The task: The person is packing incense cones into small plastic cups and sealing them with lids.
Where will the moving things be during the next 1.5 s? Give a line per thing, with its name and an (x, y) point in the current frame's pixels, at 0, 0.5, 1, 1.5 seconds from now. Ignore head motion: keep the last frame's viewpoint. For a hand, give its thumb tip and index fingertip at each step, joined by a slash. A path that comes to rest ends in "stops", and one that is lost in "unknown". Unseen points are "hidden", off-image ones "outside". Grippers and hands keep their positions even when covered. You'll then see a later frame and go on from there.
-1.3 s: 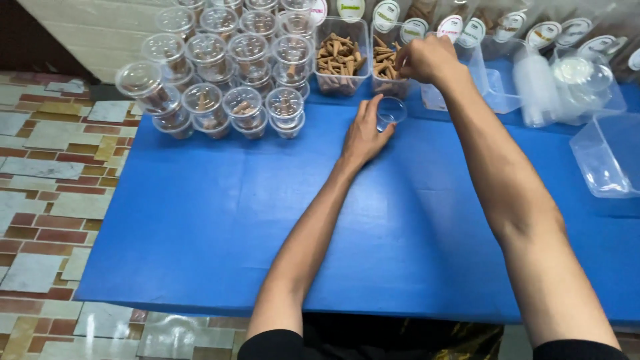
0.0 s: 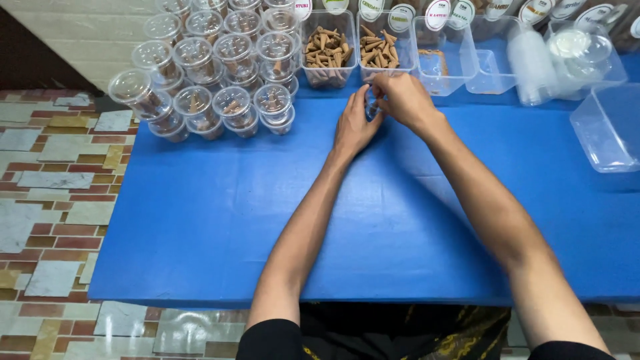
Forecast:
right hand: (381, 104)/(380, 95) (378, 105)/(378, 97) (391, 60)/(387, 53) (396, 44)/(396, 42)

